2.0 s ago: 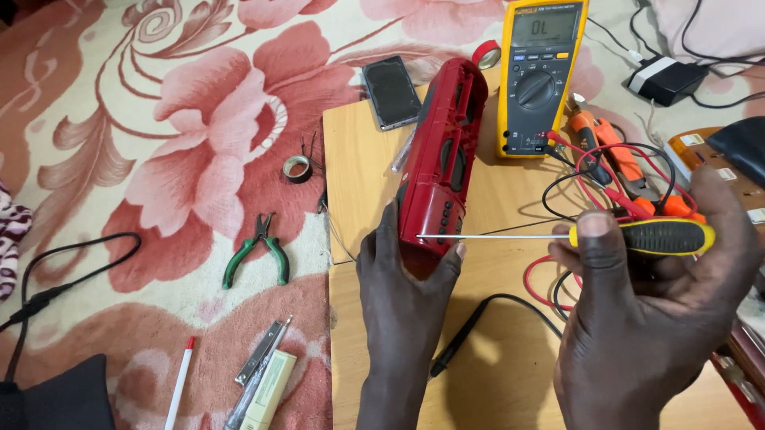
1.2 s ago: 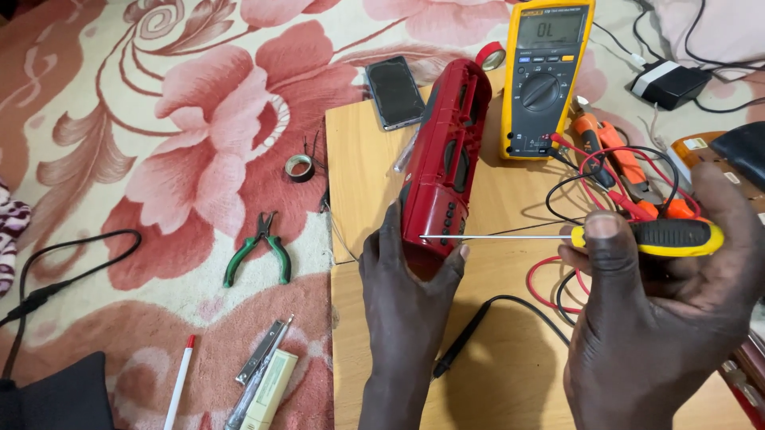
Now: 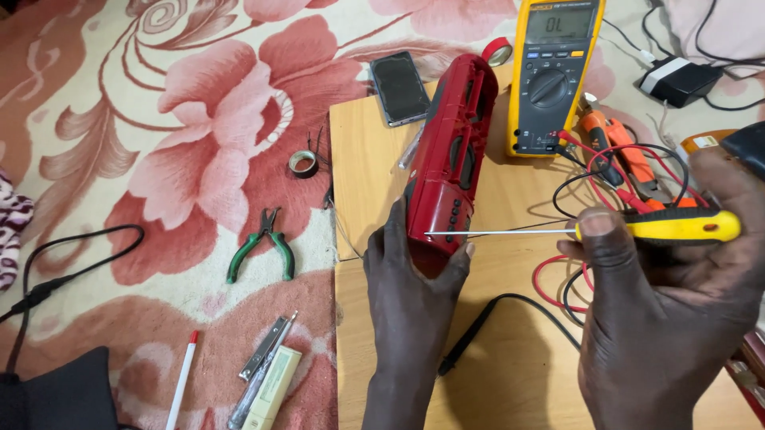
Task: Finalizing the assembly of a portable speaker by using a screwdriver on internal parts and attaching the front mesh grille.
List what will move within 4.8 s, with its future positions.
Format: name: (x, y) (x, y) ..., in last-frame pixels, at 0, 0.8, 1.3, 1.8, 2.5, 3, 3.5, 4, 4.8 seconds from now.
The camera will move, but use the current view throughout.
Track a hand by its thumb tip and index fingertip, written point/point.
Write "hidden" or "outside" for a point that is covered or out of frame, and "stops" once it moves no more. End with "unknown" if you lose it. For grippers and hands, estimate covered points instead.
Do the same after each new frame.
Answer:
red portable speaker: (453, 152) (452, 152) (451, 152) (451, 153) (450, 155) (448, 158) (386, 178) (362, 196) (331, 211)
yellow and black screwdriver: (595, 229) (595, 224) (593, 220) (593, 226) (592, 237) (671, 218) (581, 233) (515, 256) (512, 238)
left hand: (469, 248)/(400, 196) (469, 247)/(399, 198) (467, 250)/(398, 200) (466, 249)/(399, 198) (468, 249)/(398, 199) (466, 250)/(396, 198) (332, 229)/(303, 218) (263, 237)/(250, 224) (197, 265)/(206, 261)
right hand: (593, 202)/(695, 164) (623, 210)/(724, 157) (604, 210)/(727, 155) (593, 208)/(680, 191) (595, 224)/(677, 207) (706, 209)/(687, 208) (580, 233)/(589, 241) (516, 272)/(511, 246) (526, 268)/(501, 234)

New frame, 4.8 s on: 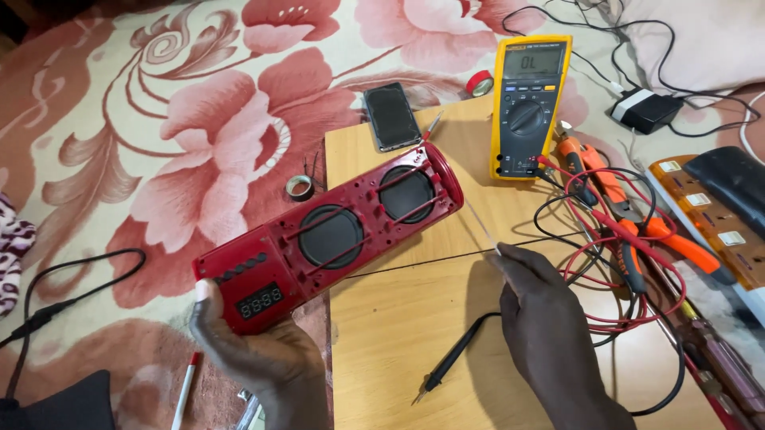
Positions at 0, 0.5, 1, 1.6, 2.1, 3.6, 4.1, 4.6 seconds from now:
red portable speaker: (331, 236) (394, 265) (375, 268) (385, 230) (379, 254) (434, 255) (426, 256) (413, 257)
yellow and black screwdriver: (502, 257) (523, 289) (485, 215) stops
black mesh grille: (732, 185) (732, 185) (732, 185) (732, 185) (732, 185) outside outside outside
left hand: (208, 289)/(216, 285) (263, 268)/(260, 273) (240, 266)/(251, 243) (317, 273)/(351, 264) (368, 256)/(382, 224) (439, 258)/(435, 224) (429, 258)/(423, 223) (418, 259)/(406, 221)
right hand: (514, 286)/(490, 254) (541, 233)/(503, 208) (447, 318)/(495, 196) (462, 301)/(518, 209) (481, 286)/(518, 201) outside (742, 234)/outside outside

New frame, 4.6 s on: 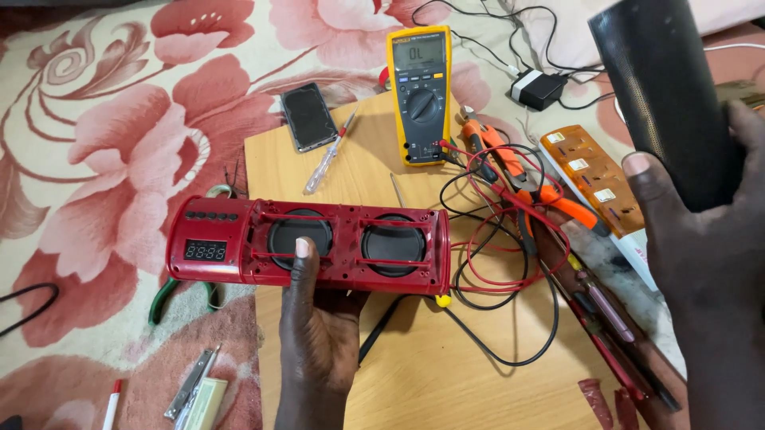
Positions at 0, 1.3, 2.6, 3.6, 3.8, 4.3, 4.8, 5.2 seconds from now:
red portable speaker: (308, 246) (251, 262) (259, 267) (263, 273) (270, 273) (284, 278) (291, 279) (292, 278)
black mesh grille: (669, 102) (314, 227) (268, 263) (275, 262) (285, 256) (304, 251) (300, 266) (298, 261)
left hand: (303, 247)/(306, 213) (238, 256)/(248, 225) (174, 284)/(231, 227) (168, 286)/(216, 225) (177, 284)/(229, 221) (207, 281)/(248, 229) (220, 269)/(246, 228) (240, 261)/(253, 224)
right hand: (636, 158)/(720, 109) (350, 286)/(379, 203) (320, 316)/(326, 231) (330, 311)/(332, 228) (345, 291)/(337, 227) (355, 292)/(355, 224) (355, 293)/(356, 233) (352, 286)/(352, 230)

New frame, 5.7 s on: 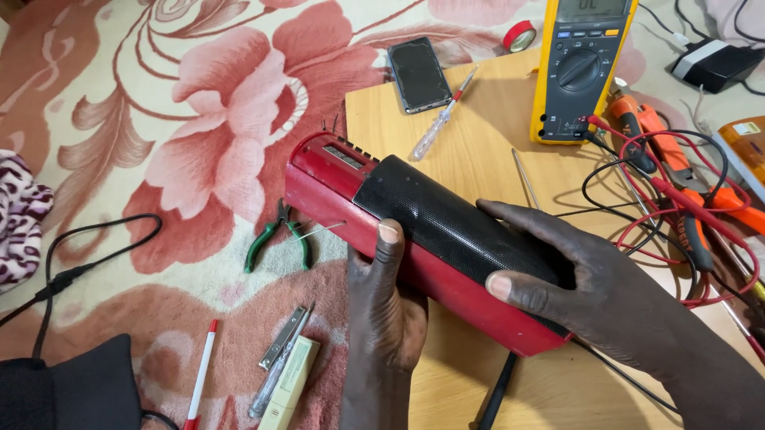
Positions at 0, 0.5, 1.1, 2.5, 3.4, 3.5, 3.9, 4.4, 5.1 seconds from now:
red portable speaker: (421, 251) (418, 251) (382, 230) (370, 227) (364, 228) (361, 232) (350, 237) (348, 244) (353, 245)
black mesh grille: (463, 235) (460, 237) (431, 242) (402, 252) (398, 274) (396, 275) (375, 282) (377, 297) (367, 263)
left hand: (391, 224)/(375, 189) (387, 219)/(371, 187) (351, 250)/(358, 194) (317, 234)/(329, 193) (301, 239)/(317, 196) (298, 239)/(309, 189) (289, 244)/(302, 197) (283, 242)/(318, 198) (262, 241)/(294, 199)
right hand: (492, 282)/(486, 208) (488, 283)/(480, 210) (467, 316)/(472, 205) (449, 304)/(480, 212) (472, 296)/(503, 192) (468, 297)/(499, 193) (473, 295)/(487, 203) (457, 318)/(475, 215) (467, 314)/(483, 202)

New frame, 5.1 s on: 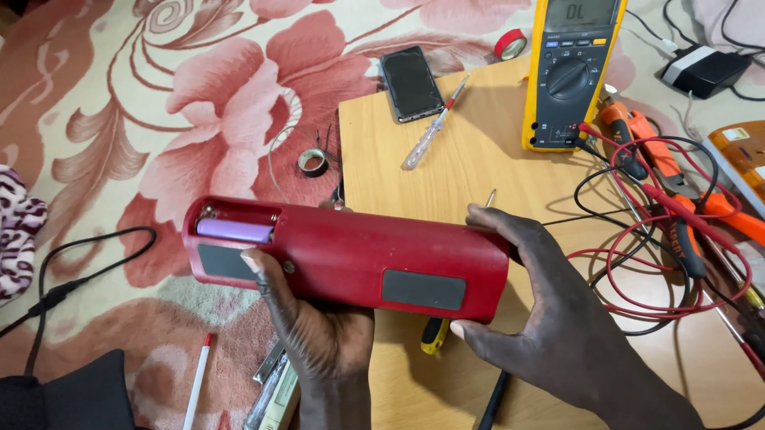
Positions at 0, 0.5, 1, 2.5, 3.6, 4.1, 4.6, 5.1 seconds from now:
red portable speaker: (347, 259) (322, 231) (325, 224) (503, 222) (512, 236) (484, 229) (468, 239) (489, 235)
yellow and black screwdriver: (438, 328) (438, 328) (473, 275) (457, 161) stops
black mesh grille: (361, 277) (354, 255) (358, 220) (540, 221) (545, 234) (516, 227) (505, 236) (525, 228)
left hand: (254, 258)/(288, 212) (253, 262)/(281, 212) (281, 242)/(295, 200) (364, 226)/(360, 203) (383, 221)/(372, 230) (347, 228)/(350, 209) (327, 229)/(345, 229) (342, 225)/(350, 209)
right hand: (462, 327)/(476, 214) (537, 236)/(510, 224) (434, 327)/(441, 312) (654, 193)/(607, 172) (657, 225)/(625, 151) (630, 188)/(605, 148) (596, 192)/(585, 160) (435, 264)/(426, 211)

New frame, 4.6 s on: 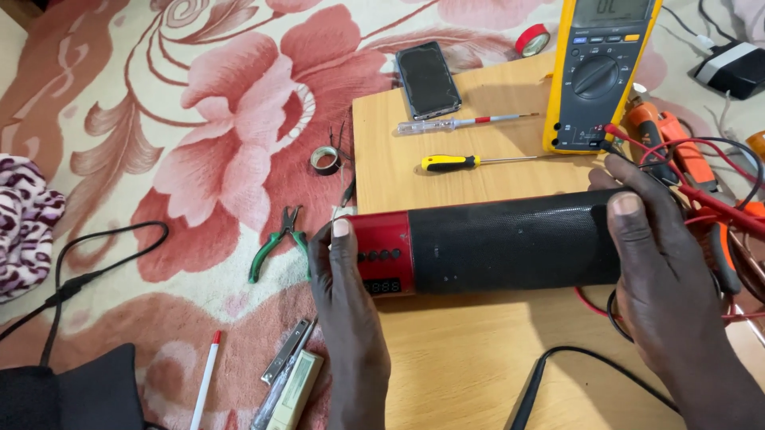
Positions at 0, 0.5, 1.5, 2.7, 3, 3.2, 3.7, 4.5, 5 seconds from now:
red portable speaker: (484, 245) (507, 241) (508, 236) (519, 217) (518, 216) (518, 218) (516, 228) (589, 204) (444, 231)
black mesh grille: (524, 242) (545, 236) (553, 233) (560, 216) (558, 214) (558, 215) (556, 220) (631, 175) (417, 189)
left hand: (338, 230)/(356, 231) (353, 227)/(361, 210) (441, 264)/(384, 211) (368, 243)/(372, 209) (404, 241)/(382, 194) (426, 254)/(380, 192) (377, 237)/(373, 218) (458, 273)/(427, 242) (454, 250)/(437, 227)
right hand: (624, 199)/(611, 164) (449, 270)/(440, 214) (527, 225)/(578, 179) (605, 194)/(653, 145) (608, 192)/(651, 141) (604, 191)/(649, 142) (663, 197)/(683, 205) (539, 240)/(543, 213) (510, 265)/(493, 217)

